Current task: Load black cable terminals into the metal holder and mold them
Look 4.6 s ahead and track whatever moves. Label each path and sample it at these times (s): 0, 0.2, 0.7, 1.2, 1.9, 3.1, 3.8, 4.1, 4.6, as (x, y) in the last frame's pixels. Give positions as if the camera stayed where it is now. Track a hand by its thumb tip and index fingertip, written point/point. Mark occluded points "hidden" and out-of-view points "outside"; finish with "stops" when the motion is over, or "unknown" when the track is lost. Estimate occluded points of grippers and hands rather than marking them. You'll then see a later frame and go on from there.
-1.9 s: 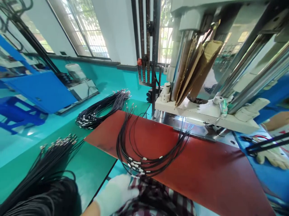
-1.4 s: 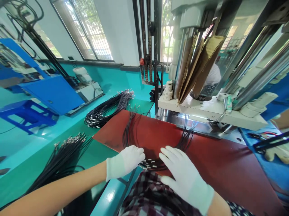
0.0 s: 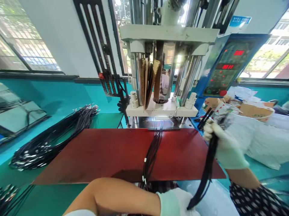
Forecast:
bundle of black cables with metal terminals and white labels: (181, 211) (147, 203) (145, 182) (145, 181) (144, 185) (144, 191) (144, 197) (145, 188) (144, 187)
long metal terminal holder bar: hidden hidden hidden hidden (149, 131) (157, 139) stops
left hand: outside (185, 169)/(181, 169) (167, 120)/(170, 125) (155, 114)/(159, 120) (151, 132)/(150, 131) (160, 134)/(160, 141) (160, 136)/(158, 142) (158, 134)/(157, 141) (157, 135)/(157, 143)

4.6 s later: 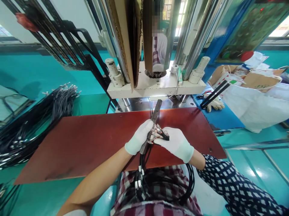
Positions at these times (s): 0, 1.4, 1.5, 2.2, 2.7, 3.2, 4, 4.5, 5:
long metal terminal holder bar: (151, 127) (150, 125) (150, 125) (152, 126) (150, 125) (151, 125) (153, 126) (155, 128) (157, 129)
left hand: (153, 121)/(154, 130) (151, 122)/(154, 131) (152, 122)/(154, 130) (154, 123)/(156, 129) (152, 121)/(153, 130) (152, 121)/(154, 129) (155, 124)/(156, 132) (156, 126)/(157, 134) (159, 131)/(155, 136)
right hand: (154, 139)/(160, 141) (158, 132)/(159, 137) (158, 132)/(158, 137) (154, 136)/(157, 139) (158, 127)/(160, 133) (156, 129)/(160, 133) (162, 132)/(163, 134) (162, 129)/(165, 140) (160, 132)/(163, 140)

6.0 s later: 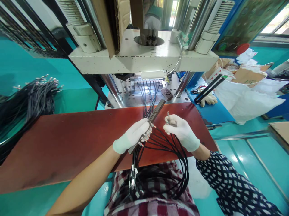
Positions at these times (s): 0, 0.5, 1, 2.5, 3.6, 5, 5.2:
long metal terminal holder bar: (147, 126) (147, 126) (147, 125) (148, 128) (149, 133) stops
left hand: (149, 124)/(151, 130) (149, 123)/(150, 130) (149, 124)/(150, 130) (151, 126)/(150, 134) (154, 131)/(152, 137) stops
right hand: (164, 126)/(165, 122) (165, 119)/(160, 118) (158, 122)/(159, 127) (170, 123)/(168, 117) (195, 116)/(181, 119) (168, 125)/(171, 130) (168, 125)/(169, 130)

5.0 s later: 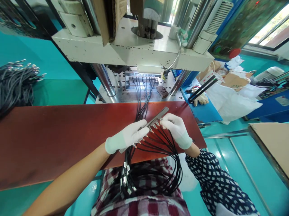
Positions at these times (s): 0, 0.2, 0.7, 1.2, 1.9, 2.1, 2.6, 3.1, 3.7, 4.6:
left hand: (150, 129)/(145, 133) (150, 129)/(145, 133) (150, 129)/(144, 134) (150, 129)/(145, 134) (149, 127)/(143, 134) (149, 125)/(145, 133) (148, 125)/(143, 133) stops
right hand: (162, 121)/(165, 127) (163, 122)/(163, 126) (165, 121)/(164, 123) (162, 124)/(162, 127) (159, 125)/(161, 130) (156, 129)/(157, 128) (155, 128)/(157, 132) (150, 132)/(152, 136) (147, 135)/(150, 140) (141, 144)/(143, 145)

